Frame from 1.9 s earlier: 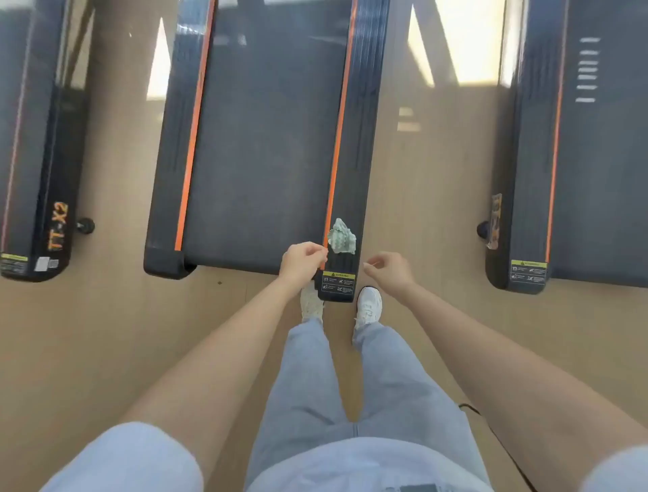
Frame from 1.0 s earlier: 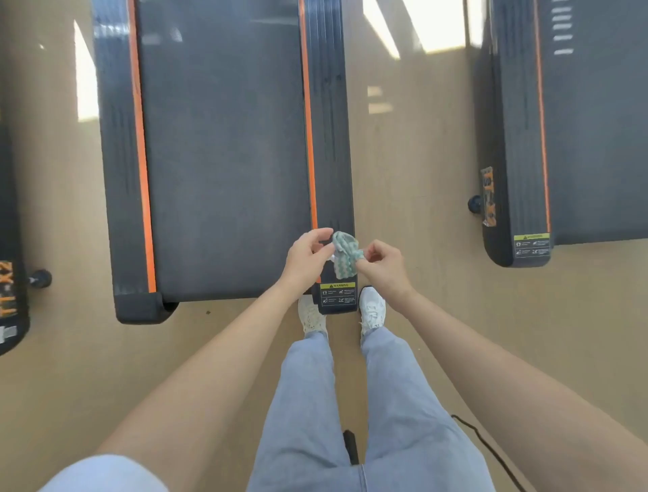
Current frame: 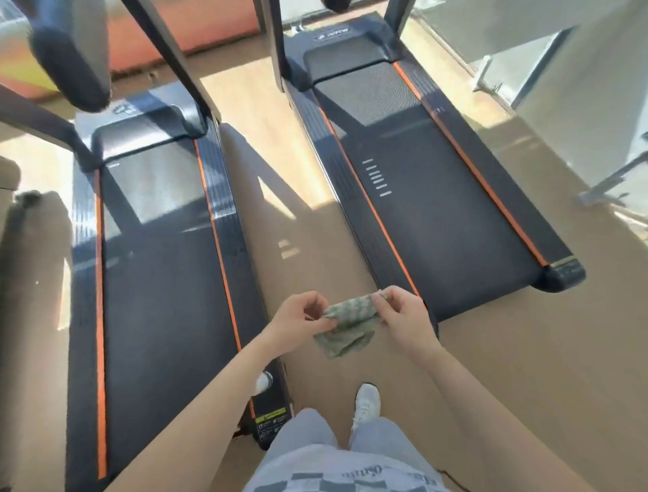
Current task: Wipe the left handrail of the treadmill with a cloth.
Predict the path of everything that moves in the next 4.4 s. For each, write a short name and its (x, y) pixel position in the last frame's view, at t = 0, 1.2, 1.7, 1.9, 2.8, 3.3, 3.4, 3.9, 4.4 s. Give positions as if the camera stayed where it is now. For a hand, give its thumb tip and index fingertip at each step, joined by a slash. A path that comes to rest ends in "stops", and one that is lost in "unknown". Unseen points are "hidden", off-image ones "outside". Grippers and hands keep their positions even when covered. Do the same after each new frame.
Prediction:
green striped cloth: (348, 324) outside outside outside outside outside outside outside outside
left hand: (335, 324)/(327, 317) outside outside outside outside outside outside outside outside
right hand: (373, 295)/(377, 309) outside outside outside outside outside outside outside outside

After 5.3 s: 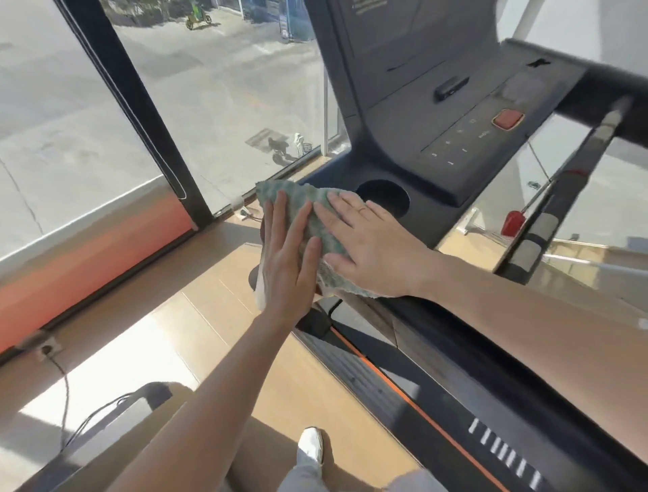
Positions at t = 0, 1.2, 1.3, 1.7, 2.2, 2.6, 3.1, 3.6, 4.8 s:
green striped cloth: (316, 235) (380, 227) (370, 228) (345, 215) (347, 212) (383, 211) (391, 190) (394, 202) (375, 188)
left hand: (314, 233)/(304, 202) (368, 221)/(399, 207) (357, 221)/(385, 218) (340, 198)/(356, 201) (331, 197)/(363, 195) (330, 202)/(351, 196) (328, 198)/(343, 194) (325, 194)/(336, 187) (325, 197)/(335, 188)
right hand: (326, 248)/(321, 198) (386, 224)/(423, 198) (378, 222)/(413, 204) (345, 223)/(366, 210) (357, 215)/(368, 202) (403, 218)/(423, 187) (381, 200)/(402, 176) (385, 228)/(390, 212) (318, 212)/(359, 209)

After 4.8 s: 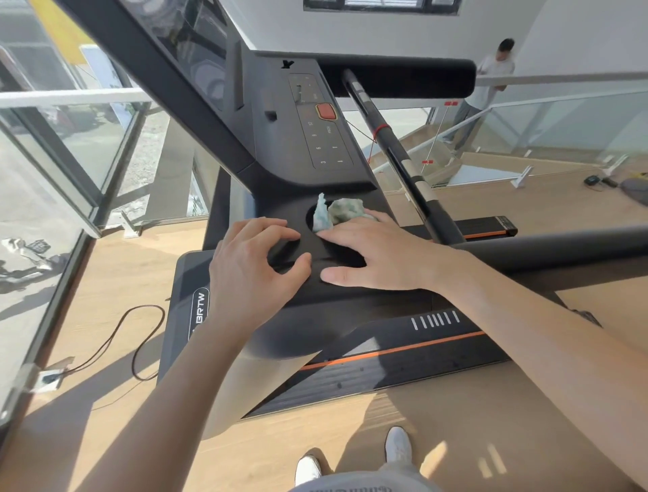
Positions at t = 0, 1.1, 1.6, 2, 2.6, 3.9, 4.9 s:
green striped cloth: (339, 213) (453, 273) (460, 269) (466, 282) (487, 282) outside outside
left hand: (305, 253)/(298, 240) (442, 232)/(446, 230) (468, 241)/(473, 231) (473, 289)/(487, 258) (524, 279)/(542, 246) outside outside
right hand: (321, 270)/(320, 242) (462, 306)/(456, 303) (453, 302)/(461, 284) (447, 318)/(454, 308) (481, 292)/(476, 300) outside outside

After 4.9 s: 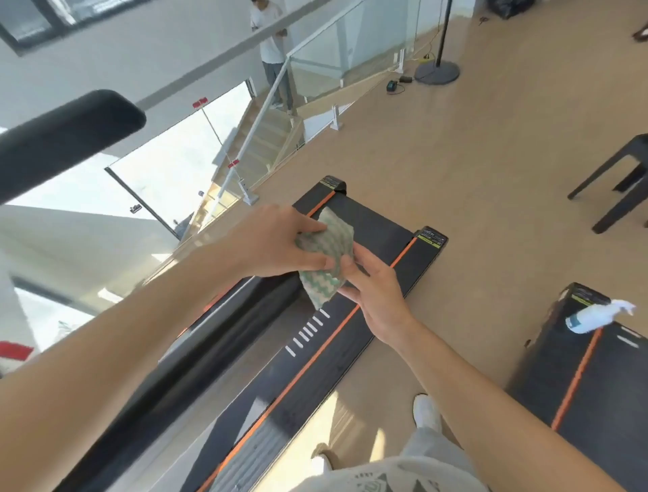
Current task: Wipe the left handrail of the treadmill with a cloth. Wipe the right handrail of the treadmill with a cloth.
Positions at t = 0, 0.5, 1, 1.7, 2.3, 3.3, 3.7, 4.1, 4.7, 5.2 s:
green striped cloth: (328, 257) (324, 255) (315, 260) (325, 248) (302, 257) (260, 276) (171, 362) outside (39, 484) (206, 327)
left hand: (330, 252)/(328, 218) (327, 231)/(289, 266) (313, 251)/(292, 255) (322, 213)/(284, 239) (304, 231)/(264, 258) (265, 268)/(247, 304) (179, 353)/(145, 395) (29, 479)/outside (61, 447)/outside (221, 299)/(207, 331)
right hand: (341, 258)/(337, 243) (320, 228)/(310, 250) (316, 234)/(294, 232) (324, 238)/(300, 246) (307, 241)/(289, 250) (258, 256)/(240, 285) (179, 341)/(160, 382) (46, 460)/outside (77, 436)/(85, 468) (199, 318)/(208, 332)

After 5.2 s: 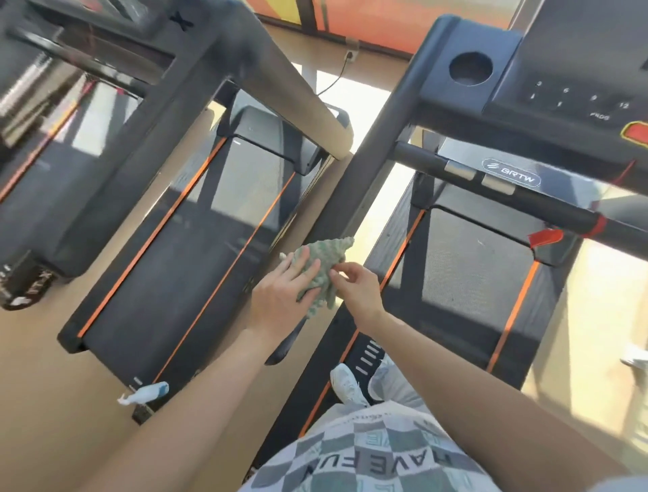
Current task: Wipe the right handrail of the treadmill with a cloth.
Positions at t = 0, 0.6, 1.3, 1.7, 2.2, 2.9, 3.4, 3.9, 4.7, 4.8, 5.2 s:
green striped cloth: (322, 267) (286, 378) (281, 365) (292, 354) (320, 311) (350, 257) (348, 261) (362, 235) (363, 236) (364, 232) (370, 216)
left hand: (316, 284)/(316, 263) (267, 385)/(266, 376) (265, 363)/(275, 358) (272, 367)/(288, 362) (265, 358)/(295, 354) (267, 331)/(251, 347) (277, 307)/(248, 325) (301, 265)/(284, 269) (308, 259)/(288, 266) stops
right hand: (329, 271)/(330, 269) (298, 364)/(294, 358) (304, 337)/(290, 348) (308, 314)/(292, 330) (338, 275)/(321, 293) (369, 215)/(353, 236) (371, 215)/(349, 239) (383, 190)/(364, 216) (376, 190)/(361, 212) (382, 186)/(366, 208) (376, 182)/(364, 199)

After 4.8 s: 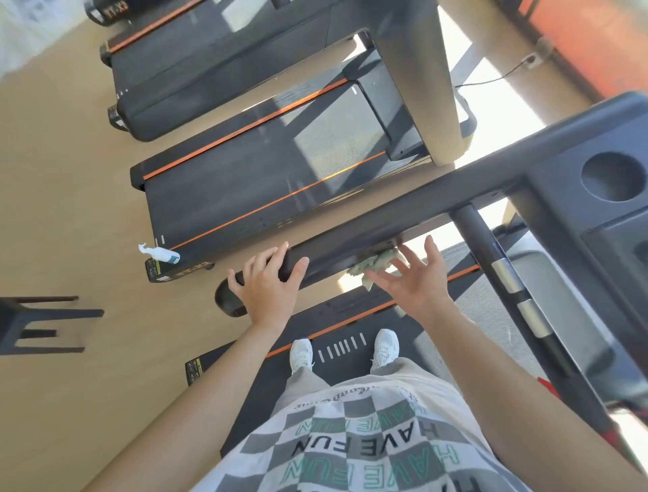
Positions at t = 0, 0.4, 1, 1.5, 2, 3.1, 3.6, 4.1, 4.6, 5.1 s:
green striped cloth: (373, 265) (389, 255) (419, 218) (383, 247) (503, 216) (522, 271) (499, 246) (544, 329) (560, 375) (552, 360)
left hand: (302, 257)/(287, 249) (302, 258)/(288, 250) (301, 258)/(287, 250) (305, 253)/(297, 247) (385, 232)/(383, 208) (437, 216)/(439, 178) (467, 250)/(498, 237) (515, 328)/(511, 318) (565, 385)/(551, 381) (547, 368)/(537, 344)
right hand: (418, 236)/(392, 244) (414, 229)/(397, 235) (404, 246)/(408, 212) (379, 263)/(373, 253) (502, 233)/(515, 203) (522, 287)/(514, 276) (481, 282)/(474, 267) (552, 371)/(540, 366) (594, 410)/(606, 406) (572, 380)/(571, 356)

